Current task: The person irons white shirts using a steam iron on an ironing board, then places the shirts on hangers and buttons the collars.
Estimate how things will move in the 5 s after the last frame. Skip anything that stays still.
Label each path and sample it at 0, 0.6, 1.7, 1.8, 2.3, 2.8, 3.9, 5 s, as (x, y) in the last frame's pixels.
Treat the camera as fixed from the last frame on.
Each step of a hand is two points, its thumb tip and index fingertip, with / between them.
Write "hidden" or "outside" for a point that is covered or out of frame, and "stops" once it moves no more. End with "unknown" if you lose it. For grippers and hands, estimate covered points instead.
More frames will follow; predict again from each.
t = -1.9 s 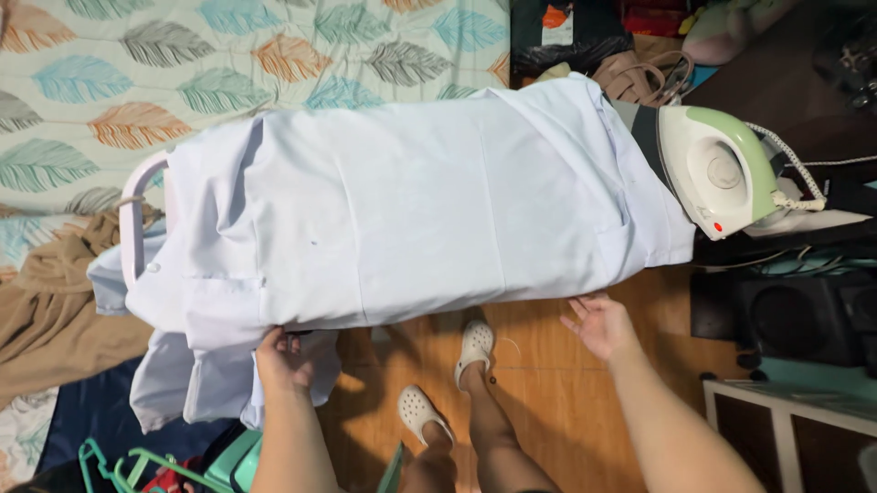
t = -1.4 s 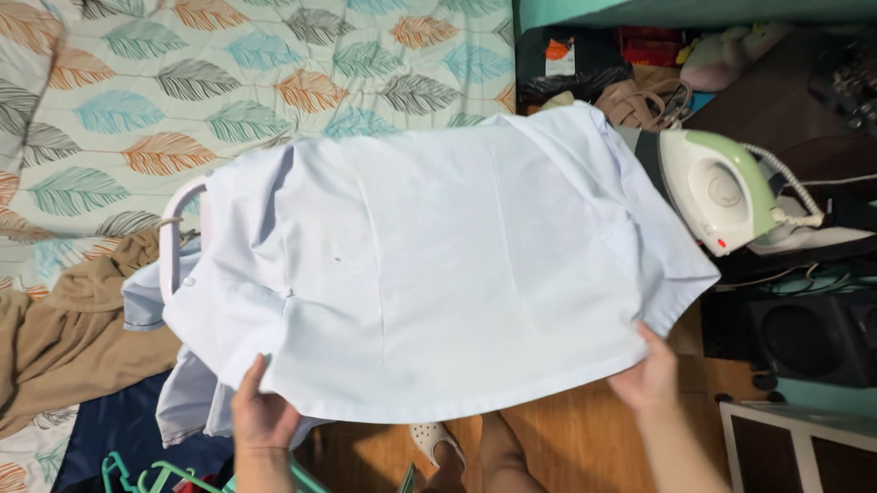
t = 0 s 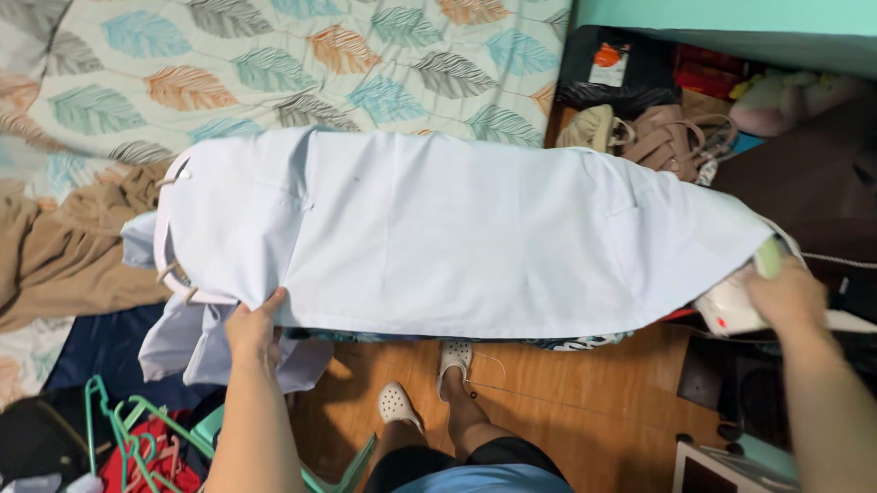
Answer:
white short-sleeved shirt: (452, 233) (455, 246) (484, 228) (484, 231) (454, 237) stops
green and white steam iron: (747, 288) (525, 350) (390, 344) (401, 346) (504, 350) (579, 331) (725, 331) (766, 270)
left hand: (284, 292)/(273, 286) (293, 297)/(287, 295) (346, 285)/(335, 285) (353, 291)/(312, 291) (418, 286)/(381, 247) (413, 286)/(366, 245) (397, 290)/(349, 244) (334, 254)/(319, 224)
right hand: (748, 272)/(781, 252) (570, 350)/(575, 342) (433, 353)/(454, 342) (439, 353)/(461, 340) (517, 358)/(532, 336) (564, 329)/(578, 321) (670, 303)/(670, 317) (761, 255)/(807, 241)

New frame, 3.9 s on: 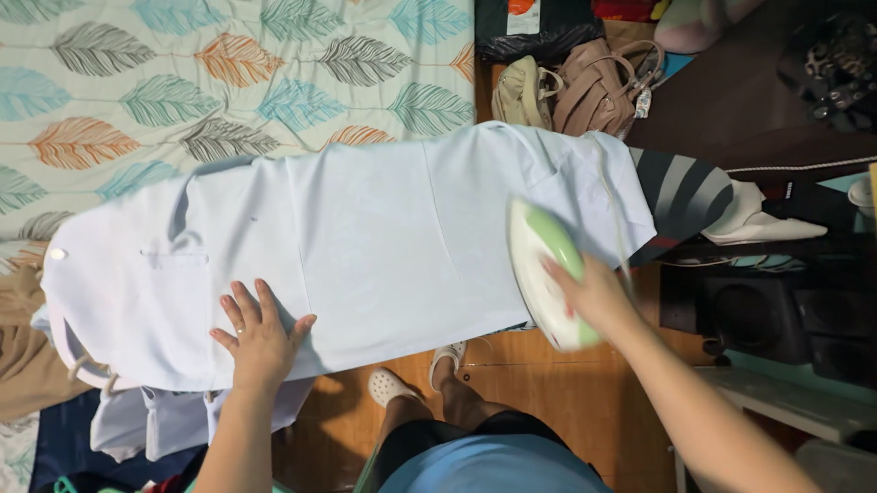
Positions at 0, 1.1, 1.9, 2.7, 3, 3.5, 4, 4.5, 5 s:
white short-sleeved shirt: (356, 253) (356, 253) (375, 289) (296, 169) (348, 211) (316, 207) (232, 246) (248, 255) (241, 259)
green and white steam iron: (551, 271) (626, 218) (563, 217) stops
left hand: (314, 318)/(256, 284) (241, 298)/(221, 272) (156, 213)/(139, 229) (200, 227)/(74, 129) (212, 126)/(244, 157) (133, 129)/(156, 83) (20, 176)/(59, 130) (52, 205)/(117, 181) outside
right hand: (547, 265)/(556, 278) (633, 208)/(665, 187) (358, 253)/(340, 234) (181, 58)/(150, 42) (271, 64)/(238, 54) (120, 96)/(40, 126) (167, 102)/(105, 77) (276, 118)/(280, 153) (405, 168)/(385, 150)

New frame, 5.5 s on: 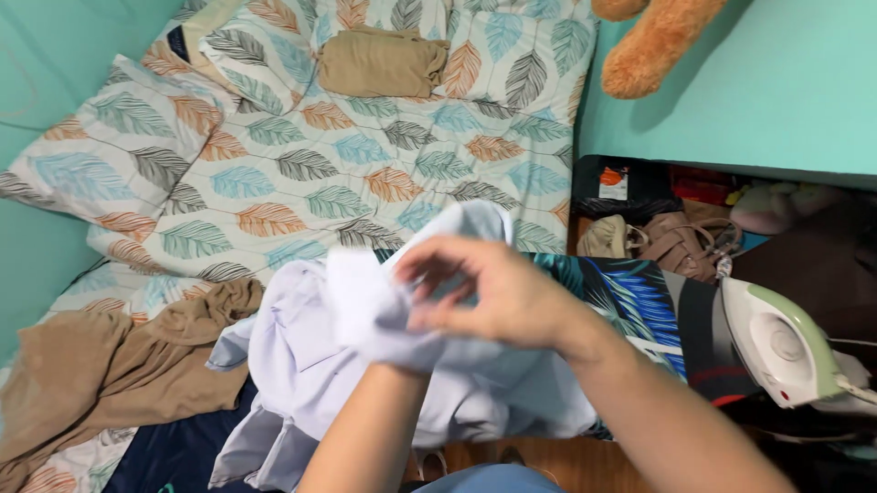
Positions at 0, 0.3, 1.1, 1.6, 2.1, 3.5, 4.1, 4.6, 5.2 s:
white short-sleeved shirt: (397, 336) (391, 336) (426, 319) (421, 343) (445, 336) (474, 248) (362, 313) (494, 315) (559, 327)
left hand: (489, 255)/(496, 229) (465, 230)/(443, 178) (380, 255)/(387, 253) (455, 239)/(457, 236) (349, 218)/(351, 198) (320, 104)/(333, 67) (140, 255)/(91, 186) (404, 171)/(441, 114) (493, 238)/(477, 220)
right hand: (441, 295)/(434, 254) (424, 296)/(433, 264) (575, 224)/(570, 228) (488, 293)/(478, 250) (511, 275)/(493, 266) (616, 147)/(615, 152) (489, 287)/(437, 257) (656, 280)/(636, 251) (653, 343)/(649, 297)

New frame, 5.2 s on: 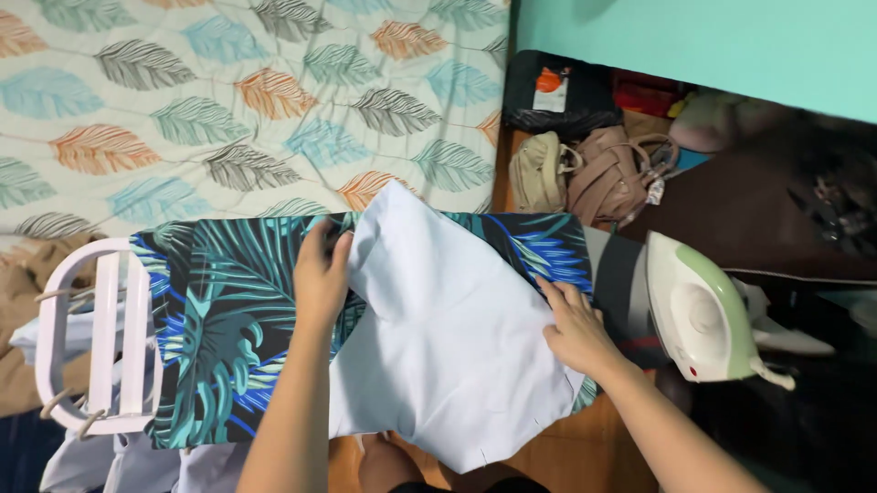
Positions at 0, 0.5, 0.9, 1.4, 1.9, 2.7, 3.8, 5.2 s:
white short-sleeved shirt: (445, 336) (475, 300) (462, 287) (460, 280) (453, 281) (474, 305) (475, 316) (471, 323)
green and white steam iron: (700, 310) (700, 310) (700, 310) (700, 310) (700, 310) (700, 310) (538, 251) (398, 241)
left hand: (350, 239)/(324, 216) (419, 278)/(402, 263) (377, 230)/(342, 226) (369, 247)/(367, 251) (375, 216)/(364, 237) (500, 276)/(481, 232) (410, 263)/(403, 270) (411, 286)/(400, 302)
right hand: (548, 327)/(541, 274) (475, 201)/(479, 197) (476, 184)/(482, 180) (502, 226)/(509, 223) (507, 214)/(508, 198) (695, 242)/(731, 200) (555, 276)/(585, 252) (410, 253)/(435, 234)

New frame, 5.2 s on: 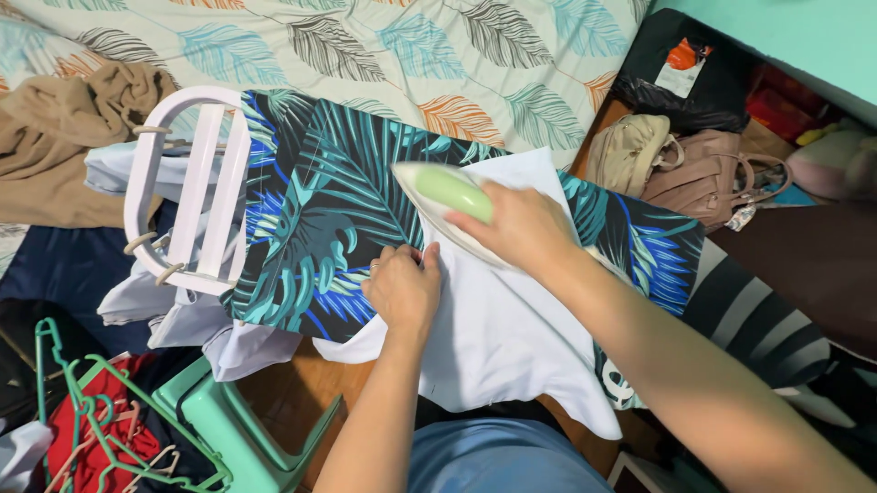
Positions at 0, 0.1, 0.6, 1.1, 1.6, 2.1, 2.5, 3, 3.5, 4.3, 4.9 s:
white short-sleeved shirt: (493, 308) (493, 301) (497, 305) (488, 296) (491, 289) (483, 273) (488, 279) (467, 270) (446, 352) outside (388, 350)
green and white steam iron: (459, 208) (513, 245) (510, 218) (541, 175) (541, 174) (549, 264) (542, 233) (674, 277) stops
left hand: (438, 250)/(420, 263) (438, 251)/(419, 264) (445, 249)/(415, 263) (438, 246)/(407, 260) (435, 245)/(403, 257) (424, 240)/(402, 248) (419, 244)/(405, 245) (415, 257)/(406, 239) (449, 316)/(450, 276) outside (282, 215)/(272, 195)
right hand: (453, 217)/(485, 200) (511, 256)/(535, 231) (506, 221)/(537, 210) (532, 159)/(563, 159) (528, 156)/(555, 157) (539, 275)/(567, 246) (529, 238)/(552, 217) (534, 252)/(550, 237) (500, 289)/(444, 268) (604, 307)/(581, 288) (646, 252)/(664, 234)

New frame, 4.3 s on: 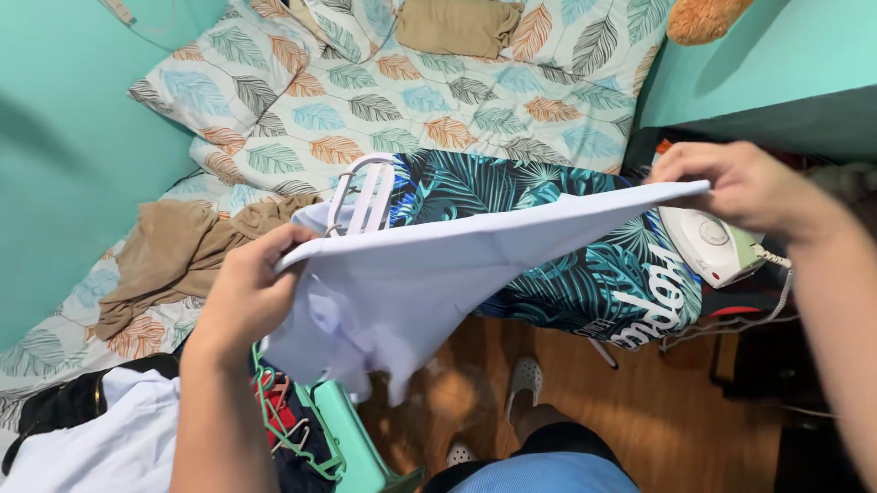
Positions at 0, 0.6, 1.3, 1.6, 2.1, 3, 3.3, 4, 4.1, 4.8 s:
white short-sleeved shirt: (411, 281) (518, 303) (521, 296) (527, 293) (531, 285) (530, 281) (519, 276) (491, 273) (487, 280) (441, 191)
green and white steam iron: (708, 240) (708, 240) (557, 236) (506, 200) (535, 209) (633, 251) (638, 223) (666, 270) (695, 297) (670, 177)
left hand: (306, 272)/(326, 251) (465, 210)/(456, 204) (462, 225)/(457, 234) (463, 224)/(461, 230) (467, 217)/(467, 225) (457, 213)/(457, 219) (455, 211)/(454, 217) (423, 235)/(415, 225) (412, 258)/(405, 240) (408, 131)/(438, 112)
right hand: (667, 204)/(655, 198) (724, 254)/(739, 244) (557, 269)/(580, 262) (508, 235)/(528, 235) (541, 243)/(566, 239) (631, 266)/(652, 274) (638, 239)/(653, 254) (664, 276)/(677, 285) (694, 295)/(726, 302) (536, 168)/(519, 160)

